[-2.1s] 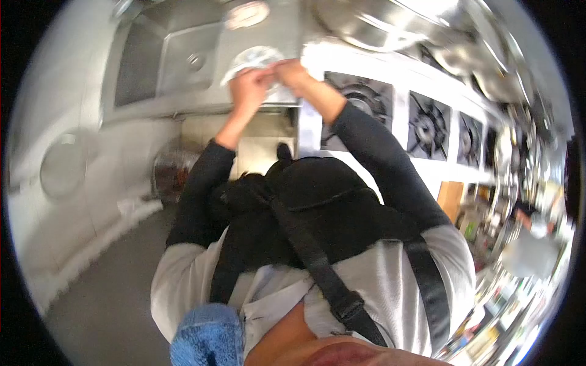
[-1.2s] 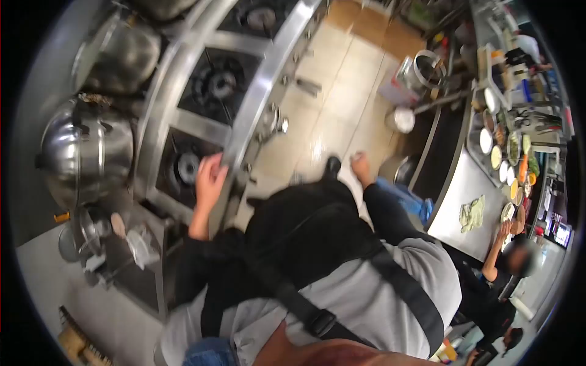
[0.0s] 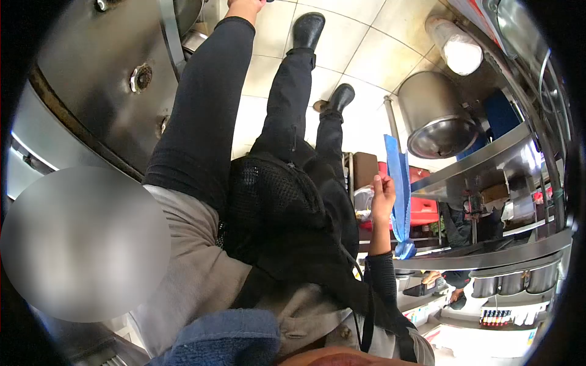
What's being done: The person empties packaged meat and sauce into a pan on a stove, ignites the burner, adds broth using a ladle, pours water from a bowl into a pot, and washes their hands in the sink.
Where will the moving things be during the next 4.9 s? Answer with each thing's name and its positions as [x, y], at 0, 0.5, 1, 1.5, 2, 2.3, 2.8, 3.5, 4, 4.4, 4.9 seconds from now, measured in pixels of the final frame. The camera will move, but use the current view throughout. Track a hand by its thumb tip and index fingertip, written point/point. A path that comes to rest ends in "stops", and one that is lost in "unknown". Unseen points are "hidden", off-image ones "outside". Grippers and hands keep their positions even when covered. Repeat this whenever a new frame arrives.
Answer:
frying pan with black handle: hidden hidden [378, 42] [300, 235] [194, 227] [171, 254] [159, 237] stops
clear plastic tub with plastic wrap: [176, 247] [176, 247] [176, 247] [176, 247] [176, 247] [176, 247] [176, 247] [173, 248] [173, 249] [168, 268] [154, 252]
round translucent plastic lid: [175, 249] [175, 249] [175, 249] [175, 249] [175, 249] [175, 249] [175, 249] hidden hidden [169, 275] [162, 263]
pale green cloth: [450, 268] [450, 268] [450, 268] [468, 255] [457, 279] [450, 274] stops
left hand: outside [249, 32]/[256, 26] [327, 178]/[321, 173] [282, 274]/[276, 272] [250, 254]/[240, 249] [231, 265]/[227, 263] [208, 249]/[204, 246] [176, 251]/[177, 247] [174, 258]/[172, 255] [170, 275]/[167, 273] [160, 265]/[158, 261]
right hand: [378, 177]/[378, 175] [379, 199]/[379, 194] [390, 273]/[394, 271] [466, 260]/[469, 258] [453, 288]/[465, 286] [388, 283]/[403, 278] [316, 226]/[320, 213] [180, 279]/[179, 274] [175, 263]/[173, 261] [167, 282]/[165, 278] [161, 249]/[162, 245]

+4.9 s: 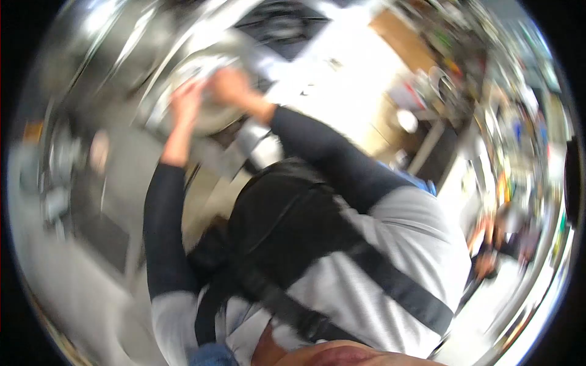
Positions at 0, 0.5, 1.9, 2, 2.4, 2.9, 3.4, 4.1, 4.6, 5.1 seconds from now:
clear plastic tub with plastic wrap: [203, 79] [213, 78] [211, 86] [211, 85] [212, 88] [215, 90] [211, 97] [210, 98] [212, 88] [214, 86]
round translucent plastic lid: [162, 111] [212, 78] [209, 87] [209, 86] [210, 88] [217, 86] [214, 91] [214, 96] [211, 90] [212, 87]
left hand: [202, 82]/[203, 79] [200, 92]/[198, 87] [217, 97]/[218, 99] [217, 98]/[217, 100] [208, 107]/[204, 108] [203, 106]/[201, 108] [200, 111]/[201, 111] [221, 78]/[220, 74] [228, 105]/[223, 89] [220, 93]/[211, 77]
right hand: [212, 88]/[220, 88] [211, 95]/[215, 91] [226, 90]/[229, 80] [226, 94]/[228, 84] [234, 87]/[237, 80] [242, 75]/[245, 68] [232, 79]/[240, 80] [230, 94]/[238, 89] [236, 81]/[242, 80] [207, 65]/[207, 64]

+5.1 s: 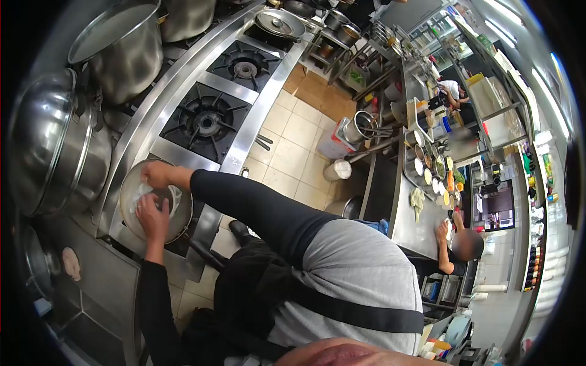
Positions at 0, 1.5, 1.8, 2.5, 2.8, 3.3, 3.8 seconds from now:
left hand: [163, 204]/[152, 190] [150, 196]/[139, 188] [140, 201]/[134, 197] [137, 216]/[132, 198] [140, 212]/[134, 204] [147, 203]/[139, 210] [147, 213]/[142, 214]
right hand: [147, 177]/[146, 175] [174, 207]/[178, 198] [170, 213]/[174, 203] [172, 216]/[173, 207] [172, 196]/[177, 192] [174, 196]/[180, 190] [165, 191]/[169, 180]

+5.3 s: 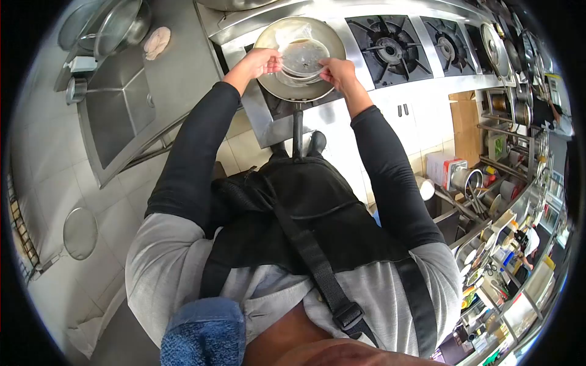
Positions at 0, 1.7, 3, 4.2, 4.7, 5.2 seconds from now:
clear plastic tub with plastic wrap: [301, 62] [306, 69] [384, 244] [325, 88] [314, 80] [307, 70]
round translucent plastic lid: [303, 57] [181, 176] [309, 298] [179, 97] [189, 89] [199, 81]
left hand: [282, 54]/[281, 56] [186, 205]/[188, 201] [315, 312]/[311, 309] [176, 117]/[176, 113] [215, 70]/[211, 59] [292, 56]/[286, 47]
right hand: [320, 61]/[324, 65] [320, 58]/[324, 48] [295, 288]/[283, 281] [319, 88]/[321, 82] [324, 78]/[325, 72] [330, 59]/[335, 59]

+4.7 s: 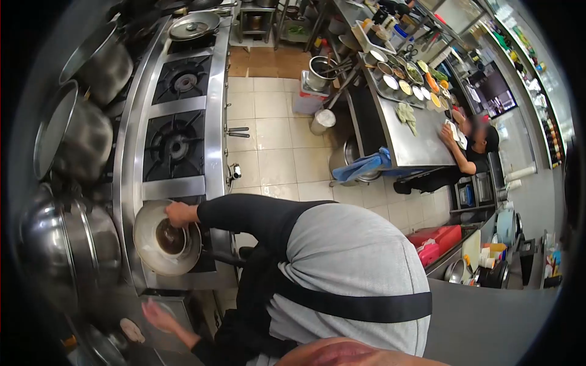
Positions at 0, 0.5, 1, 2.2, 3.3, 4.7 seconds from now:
clear plastic tub with plastic wrap: [171, 236] [164, 236] [158, 236] [154, 242] [146, 235] [148, 243]
left hand: [152, 302]/[144, 301] [153, 243]/[148, 242] [154, 243]/[152, 239] [146, 246]/[131, 239] [153, 253]/[139, 231] [137, 258]/[123, 239]
right hand: [176, 222]/[172, 219] [159, 214]/[160, 210] [150, 212]/[149, 210] [217, 246]/[221, 248] [230, 227]/[227, 224] [151, 222]/[144, 224]

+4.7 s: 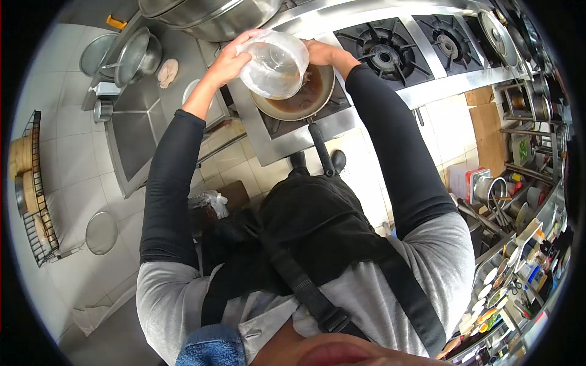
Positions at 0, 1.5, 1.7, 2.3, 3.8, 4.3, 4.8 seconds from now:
clear plastic tub with plastic wrap: [274, 65] [276, 80] [277, 78] [252, 45] hidden hidden hidden
round translucent plastic lid: [192, 93] [192, 93] [192, 93] [192, 93] [194, 113] [160, 133] [178, 225]
left hand: [249, 57]/[263, 34] [277, 57]/[287, 46] [274, 55]/[279, 45] [246, 56]/[256, 49] [192, 122]/[179, 118] [150, 144]/[151, 145] [173, 231]/[180, 231]
right hand: [297, 58]/[291, 49] [289, 48]/[281, 32] [284, 44]/[279, 30] [329, 102]/[332, 105] [321, 150]/[327, 149] [350, 136]/[353, 137] [325, 150]/[335, 153]

